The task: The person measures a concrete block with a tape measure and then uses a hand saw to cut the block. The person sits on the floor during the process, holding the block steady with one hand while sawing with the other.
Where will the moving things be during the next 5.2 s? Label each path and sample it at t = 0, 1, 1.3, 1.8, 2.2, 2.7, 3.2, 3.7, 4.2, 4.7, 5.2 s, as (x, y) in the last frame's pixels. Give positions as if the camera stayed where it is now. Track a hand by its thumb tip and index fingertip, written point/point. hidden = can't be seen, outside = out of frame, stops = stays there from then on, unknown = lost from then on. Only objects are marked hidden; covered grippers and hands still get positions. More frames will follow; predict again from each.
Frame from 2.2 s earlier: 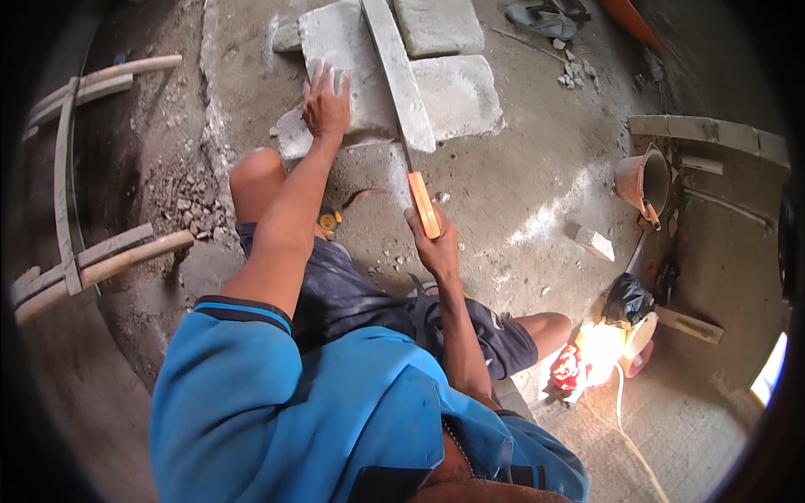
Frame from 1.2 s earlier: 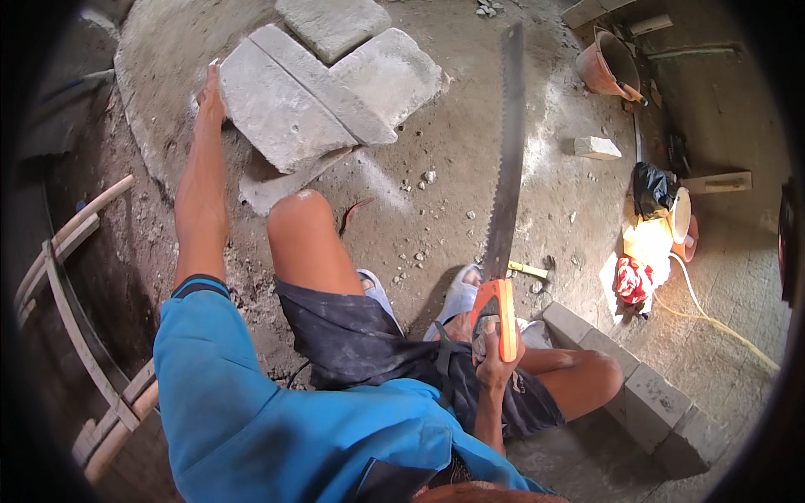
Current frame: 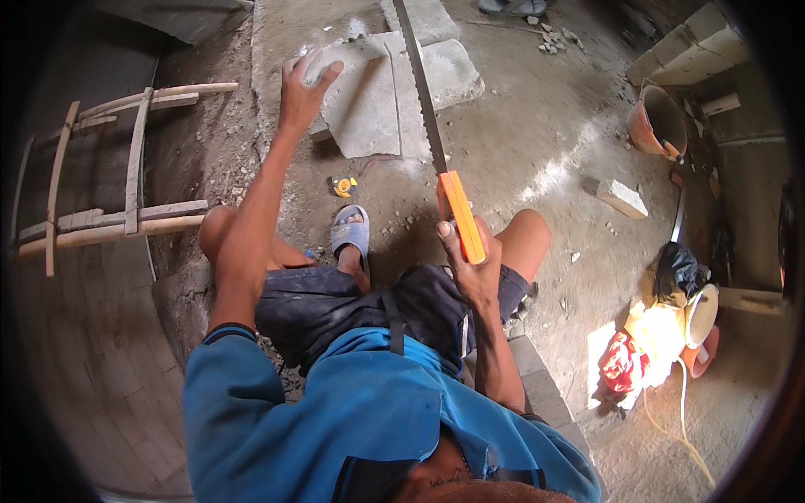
hand saw with orange handle: (436, 148) (394, 152) (396, 166) (388, 151) (390, 166) (368, 127) (375, 141) (404, 120) (385, 123) (389, 170) (391, 157)
large grey scored concrete block: (367, 94) (365, 90) (361, 92) (348, 96) (357, 90) (346, 91) (364, 99) (379, 102) (371, 94) (368, 96) (376, 90)
left hand: (344, 72)/(315, 46) (350, 39)/(342, 37) (334, 35)/(329, 38) (326, 38)/(321, 49) (340, 21)/(335, 40) (323, 29)/(318, 41) (337, 38)/(334, 50) (392, 33)/(383, 43) (365, 31)/(357, 50) (353, 33)/(345, 41) (364, 21)/(347, 36)
right hand: (441, 227)/(454, 240) (406, 237)/(423, 243) (402, 251)/(417, 260) (404, 241)/(423, 254) (397, 254)/(414, 265) (384, 214)/(394, 209) (370, 219)/(388, 214) (401, 210)/(410, 216) (384, 178)/(396, 179) (390, 252)/(401, 256) (383, 228)/(397, 224)

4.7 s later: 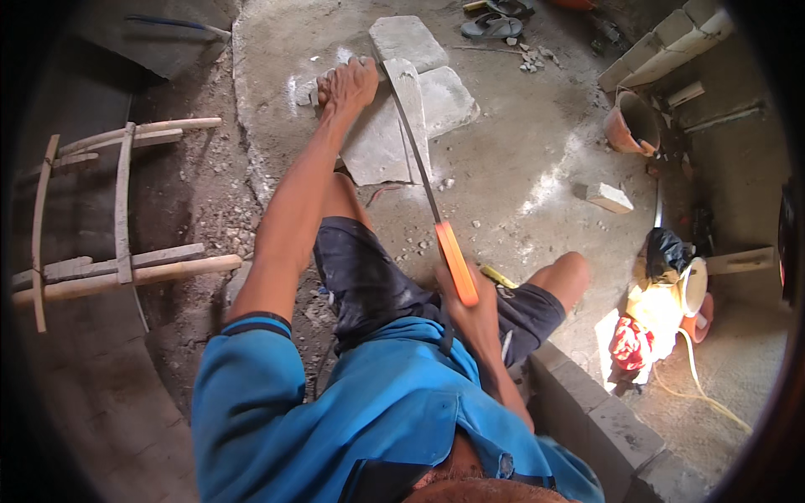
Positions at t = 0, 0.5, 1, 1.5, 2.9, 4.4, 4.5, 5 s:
hand saw with orange handle: (430, 199) (432, 186) (433, 185) (431, 193) (426, 151) (430, 156) (438, 206) (442, 200)
large grey scored concrete block: (384, 126) (393, 119) (388, 126) (387, 126) (404, 129) stops
left hand: (370, 62)/(356, 69) (382, 50)/(360, 64) (377, 60)/(358, 75) (381, 65)/(365, 79) (405, 75)/(386, 77) (413, 71)/(392, 80) (394, 68)/(376, 77) (406, 66)/(385, 68)
right hand: (441, 276)/(448, 278) (434, 254)/(442, 249) (442, 254)/(450, 254) (440, 266)/(445, 266) (424, 215)/(430, 214) (433, 212)/(441, 218) (442, 281)/(447, 276) (447, 274)/(451, 274)

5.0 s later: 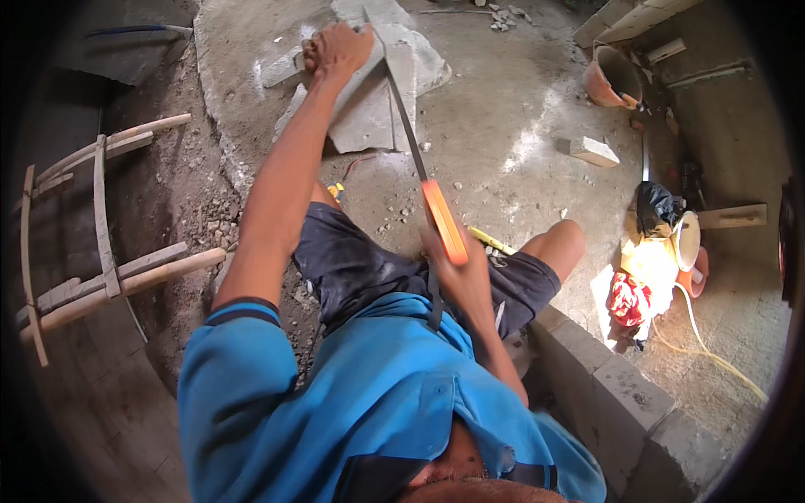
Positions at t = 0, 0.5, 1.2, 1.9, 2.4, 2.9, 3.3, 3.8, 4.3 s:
hand saw with orange handle: (418, 161) (408, 123) (418, 112) (439, 201) (437, 199) (435, 212) (419, 146) (425, 133) (411, 142)
large grey scored concrete block: (369, 98) (377, 91) (383, 93) (372, 92) (370, 91) (366, 97) (387, 93) (386, 91) (380, 104)
left hand: (370, 31)/(349, 36) (397, 33)/(354, 25) (409, 33)/(367, 38) (394, 34)/(354, 30) (392, 28)/(352, 22) (373, 33)/(335, 30) (405, 45)/(364, 36) (408, 39)/(368, 30) (404, 46)/(363, 40)
right hand: (430, 238)/(435, 238) (406, 178)/(413, 186) (428, 164)/(434, 170) (452, 274)/(457, 275) (449, 273)/(451, 269) (447, 293)/(452, 277) (421, 205)/(430, 213) (432, 187)/(440, 196) (423, 189)/(430, 195)

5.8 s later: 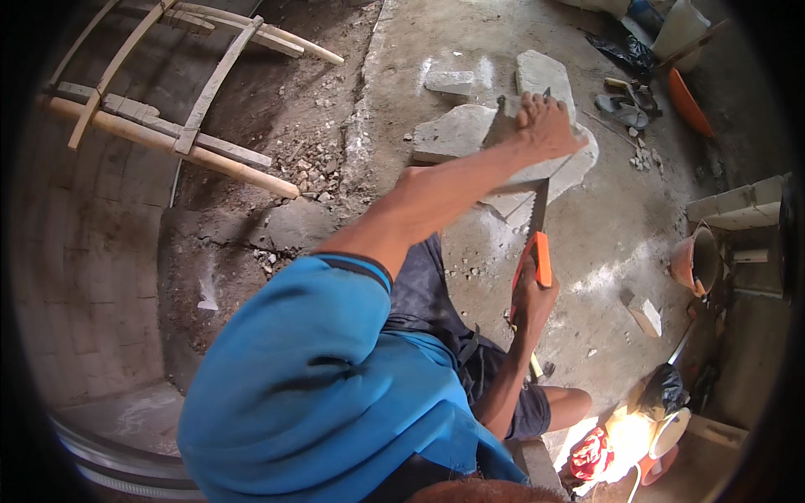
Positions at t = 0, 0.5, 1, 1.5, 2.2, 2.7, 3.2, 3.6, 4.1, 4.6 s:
hand saw with orange handle: (538, 220) (534, 227) (529, 230) (512, 245) (519, 161) (533, 218) (529, 150) (532, 162) (511, 203) (512, 219)
large grey scored concrete block: (531, 176) (531, 167) (529, 172) (519, 175) (505, 97) (530, 109) (519, 97) (522, 93) (500, 87) (498, 89)
left hand: (584, 144)/(555, 106) (571, 142)/(543, 111) (567, 143)/(536, 114) (543, 183)/(529, 109) (544, 82)/(527, 23) (579, 101)/(566, 57) (566, 92)/(559, 41) (555, 86)/(547, 33) (534, 70)/(522, 21) (532, 72)/(518, 23)
right hand: (532, 256)/(526, 272) (522, 264)/(519, 275) (508, 273)/(508, 280) (489, 279)/(492, 284) (507, 195)/(508, 204) (512, 276)/(511, 282) (525, 190)/(523, 196) (516, 202)/(520, 207) (496, 261)/(498, 264) (495, 281)/(499, 282)

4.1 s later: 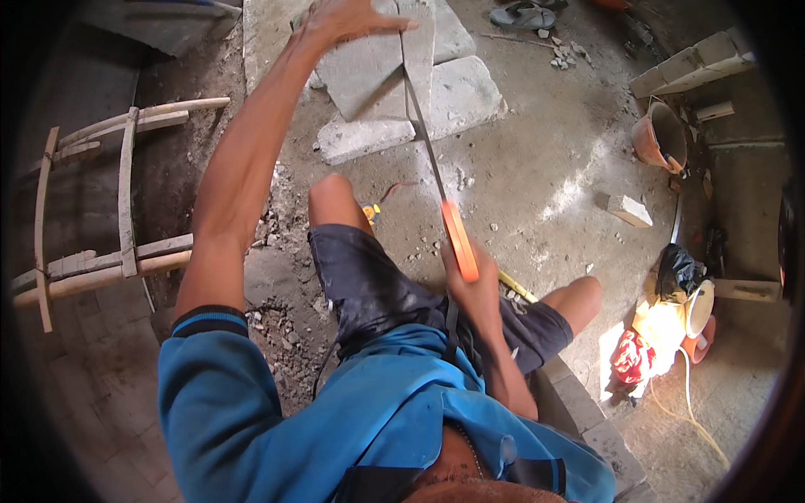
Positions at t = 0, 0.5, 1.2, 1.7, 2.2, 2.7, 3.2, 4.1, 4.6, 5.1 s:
hand saw with orange handle: (438, 179) (445, 196) (429, 124) (435, 121) (444, 123) (437, 125) (445, 140) (448, 224) (449, 220) (444, 205)
large grey scored concrete block: (377, 60) (376, 64) (387, 64) (396, 62) (407, 65) (398, 63) (409, 64) (377, 68) stops
left hand: (405, 26)/outside (404, 29)/outside (420, 30)/outside (426, 26)/outside (439, 29)/outside (431, 26)/outside (441, 33)/outside (412, 29)/outside stops
right hand: (445, 247)/(450, 246) (452, 267)/(458, 265) (430, 158)/(438, 169) (437, 158)/(445, 166) (438, 153)/(444, 163) (440, 163)/(445, 169) (441, 196)/(449, 205) (451, 279)/(455, 278) (455, 286)/(459, 285) (450, 268)/(455, 267)

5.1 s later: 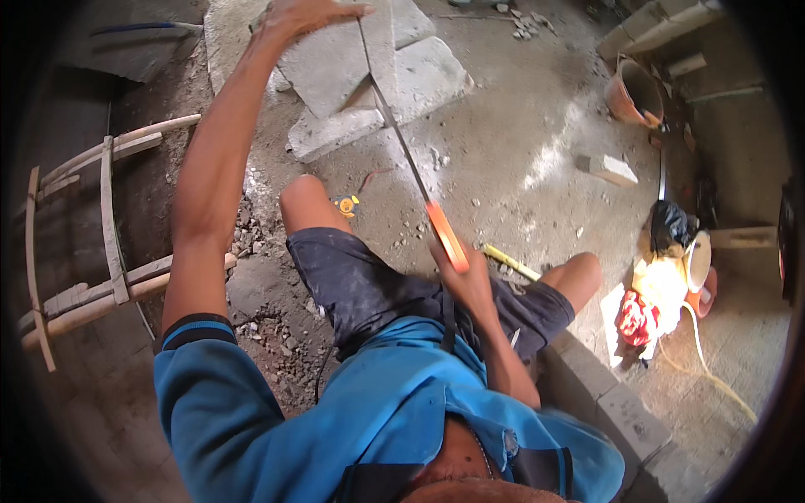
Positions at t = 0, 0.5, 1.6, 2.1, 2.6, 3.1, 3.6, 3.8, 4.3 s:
hand saw with orange handle: (420, 182) (422, 172) (423, 190) (420, 172) (409, 131) (418, 152) (428, 137) (438, 182) (429, 152)
large grey scored concrete block: (340, 57) (349, 54) (343, 57) (357, 57) (363, 61) (359, 64) (398, 52) (354, 48) (368, 52)
left hand: (365, 12)/outside (382, 10)/outside (376, 12)/outside (391, 13)/outside (394, 15)/outside (389, 26)/outside (409, 13)/outside (373, 10)/outside (387, 12)/outside
right hand: (435, 246)/(441, 245) (431, 227)/(437, 230) (439, 251)/(444, 252) (431, 223)/(438, 227) (409, 164)/(417, 166) (420, 183)/(425, 183) (424, 174)/(430, 174) (439, 221)/(444, 214) (433, 198)/(441, 200)

